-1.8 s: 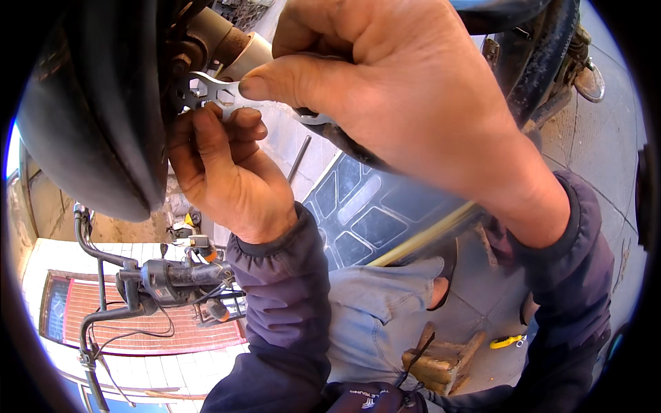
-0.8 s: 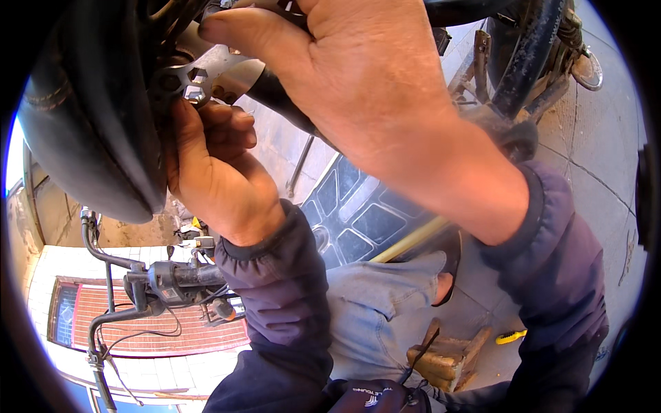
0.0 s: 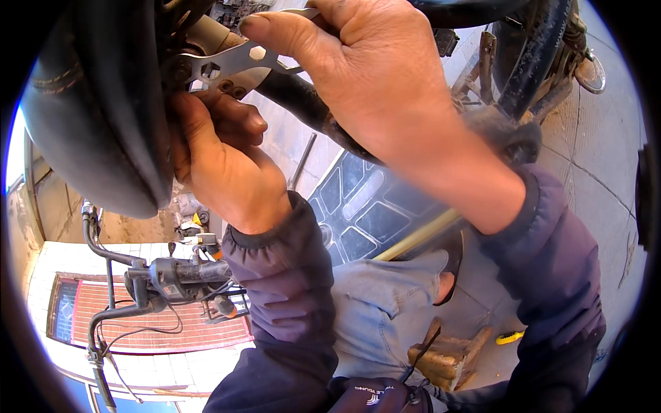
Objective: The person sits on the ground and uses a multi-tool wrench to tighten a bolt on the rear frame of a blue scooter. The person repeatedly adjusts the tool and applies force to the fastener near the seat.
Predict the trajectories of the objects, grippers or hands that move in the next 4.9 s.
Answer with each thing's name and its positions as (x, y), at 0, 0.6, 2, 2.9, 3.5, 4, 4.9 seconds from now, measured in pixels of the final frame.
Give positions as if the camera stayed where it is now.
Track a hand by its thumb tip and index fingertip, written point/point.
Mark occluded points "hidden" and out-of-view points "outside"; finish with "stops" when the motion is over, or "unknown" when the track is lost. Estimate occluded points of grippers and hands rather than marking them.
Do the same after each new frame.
flat silver multi-hole wrench: (240, 58) (259, 54) hidden hidden hidden hidden hidden
left hand: (180, 97)/(211, 97) (271, 60)/(339, 55) (280, 4)/(355, 5) (282, 2)/outside outside outside (315, 11)/outside
right hand: (253, 44)/(295, 53) (286, 23)/(328, 51) unknown

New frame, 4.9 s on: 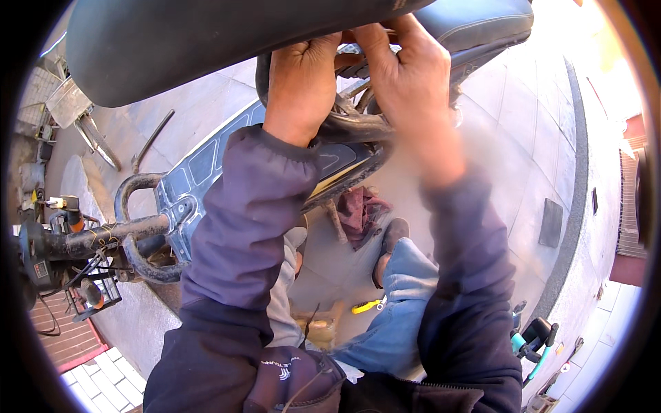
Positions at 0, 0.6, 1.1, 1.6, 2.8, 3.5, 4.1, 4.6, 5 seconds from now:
flat silver multi-hole wrench: hidden hidden hidden hidden (295, 85) (288, 46) (274, 25) (298, 10) (294, 8)
left hand: (328, 18)/(338, 10) (343, 58)/(336, 29) (352, 53)/(347, 24) (372, 43)/(368, 12) (257, 36)/(274, 49) (234, 19)/(235, 11) outside (245, 0)/outside (248, 4)/outside
right hand: (367, 15)/(364, 13) outside (374, 8)/outside (391, 17)/outside (368, 9)/(366, 17) (307, 48)/(292, 68) (290, 30)/(277, 52) (336, 2)/(345, 28) (323, 5)/(337, 38)

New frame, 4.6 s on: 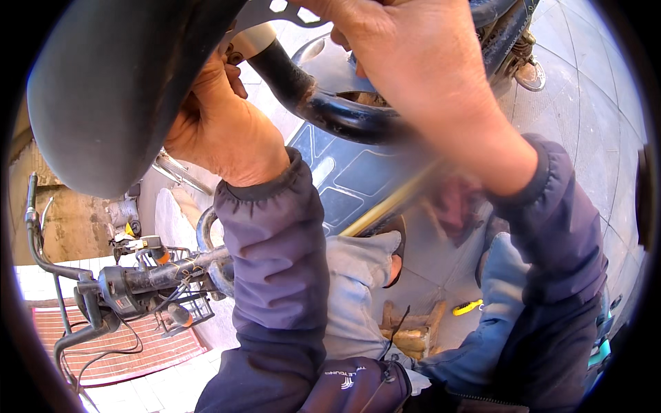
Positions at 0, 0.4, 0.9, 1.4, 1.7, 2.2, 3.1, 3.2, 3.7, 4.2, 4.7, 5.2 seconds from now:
flat silver multi-hole wrench: (258, 11) (258, 11) (264, 11) (261, 5) (259, 1) (247, 27) (234, 21) (228, 23) (228, 12) (222, 4) (226, 24) (230, 30)
left hand: (192, 36)/(175, 34) (198, 37)/(189, 35) (194, 30)/(196, 29) (277, 38)/(303, 47) (196, 57)/(258, 50) (172, 53)/(195, 54) (163, 52)/(184, 60) (164, 54)/(177, 61) (160, 52)/(175, 55) (165, 56)/(187, 52) (156, 60)/(177, 56) (168, 62)/(188, 60)
right hand: outside/(337, 1) outside/(341, 18) outside/(347, 21) outside outside (313, 33)/(315, 28) (293, 42)/(282, 37) (289, 44)/(278, 34) (282, 37)/(279, 21) (277, 40)/(276, 30) (271, 41)/(273, 37) (282, 30)/(285, 27)

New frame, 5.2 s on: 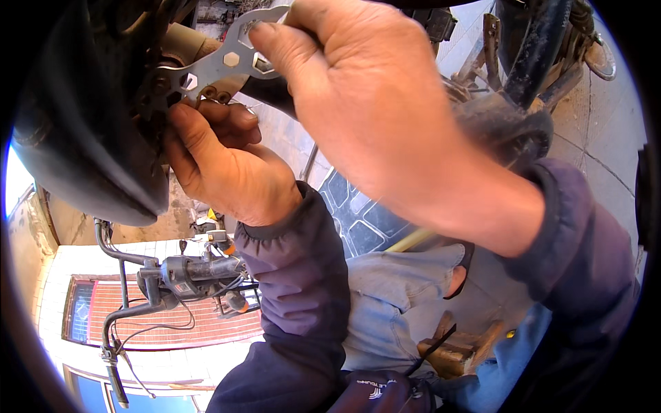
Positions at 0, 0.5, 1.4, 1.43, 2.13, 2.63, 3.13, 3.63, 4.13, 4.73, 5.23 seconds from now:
flat silver multi-hole wrench: (217, 65) (189, 61) (219, 71) (218, 71) (208, 50) (197, 40) (195, 45) (208, 54) (214, 57) (195, 42) (197, 45)
left hand: (169, 110)/(193, 99) (173, 117)/(206, 102) (157, 117)/(184, 102) (157, 117)/(185, 101) (168, 108)/(195, 94) (170, 115)/(194, 98) (184, 108)/(189, 96) (154, 119)/(175, 92) (154, 107)/(168, 95) (174, 108)/(189, 94) (261, 94)/(302, 69)
right hand: (266, 51)/(276, 43) (280, 59)/(278, 54) (294, 64)/(280, 61) (294, 63)/(280, 60) (284, 73)/(276, 72) (281, 68)/(280, 67) (285, 58)/(289, 59) (291, 44)/(303, 44) (294, 32)/(315, 35) (278, 16)/(313, 18) (269, 3)/(316, 6)

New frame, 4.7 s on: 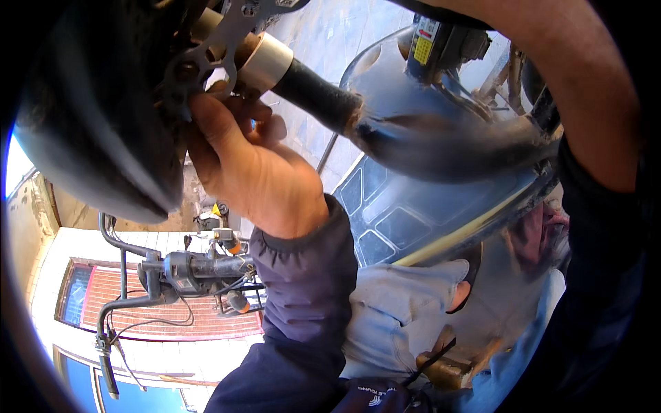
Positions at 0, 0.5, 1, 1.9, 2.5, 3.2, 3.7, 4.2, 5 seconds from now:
flat silver multi-hole wrench: (229, 33) (232, 36) (237, 29) (266, 9) outside (254, 33) (254, 64) (248, 90) (241, 94)
left hand: (198, 101)/(214, 88) (300, 95)/(337, 74) (272, 7)/(369, 16) outside outside/(367, 6) outside/(359, 15) (279, 48)/(353, 65) (252, 109)/(308, 141) (264, 112)/(312, 105)
right hand: (324, 16)/(355, 24) (317, 1)/(359, 12) outside outside outside outside (342, 54)/(336, 44) (315, 110)/(316, 97) (296, 117)/(304, 108)

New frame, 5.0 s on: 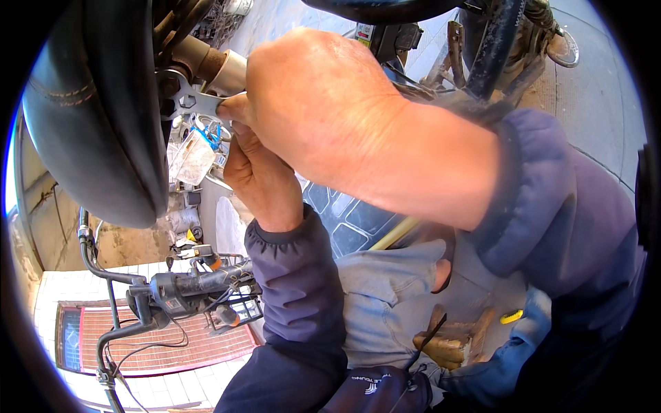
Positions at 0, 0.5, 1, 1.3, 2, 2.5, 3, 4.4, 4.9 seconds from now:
flat silver multi-hole wrench: (210, 105) (217, 97) (234, 132) (260, 112) (278, 109) (249, 99) (245, 78) (271, 88) (241, 70)
left hand: (231, 120)/(272, 110) (245, 105)/(294, 124) (214, 129)/(244, 110) (239, 119)/(267, 107) (240, 123)/(271, 114) (195, 143)/(213, 120) (198, 137)/(212, 115) (198, 142)/(238, 107) (191, 133)/(217, 108)
right hand: (259, 119)/(265, 111) (247, 95)/(278, 85) (276, 121)/(288, 117) (292, 114)/(316, 117) (322, 111)/(344, 108) (321, 100)/(333, 104) (306, 84)/(317, 79) (308, 88)/(309, 81) (306, 80)/(310, 75)

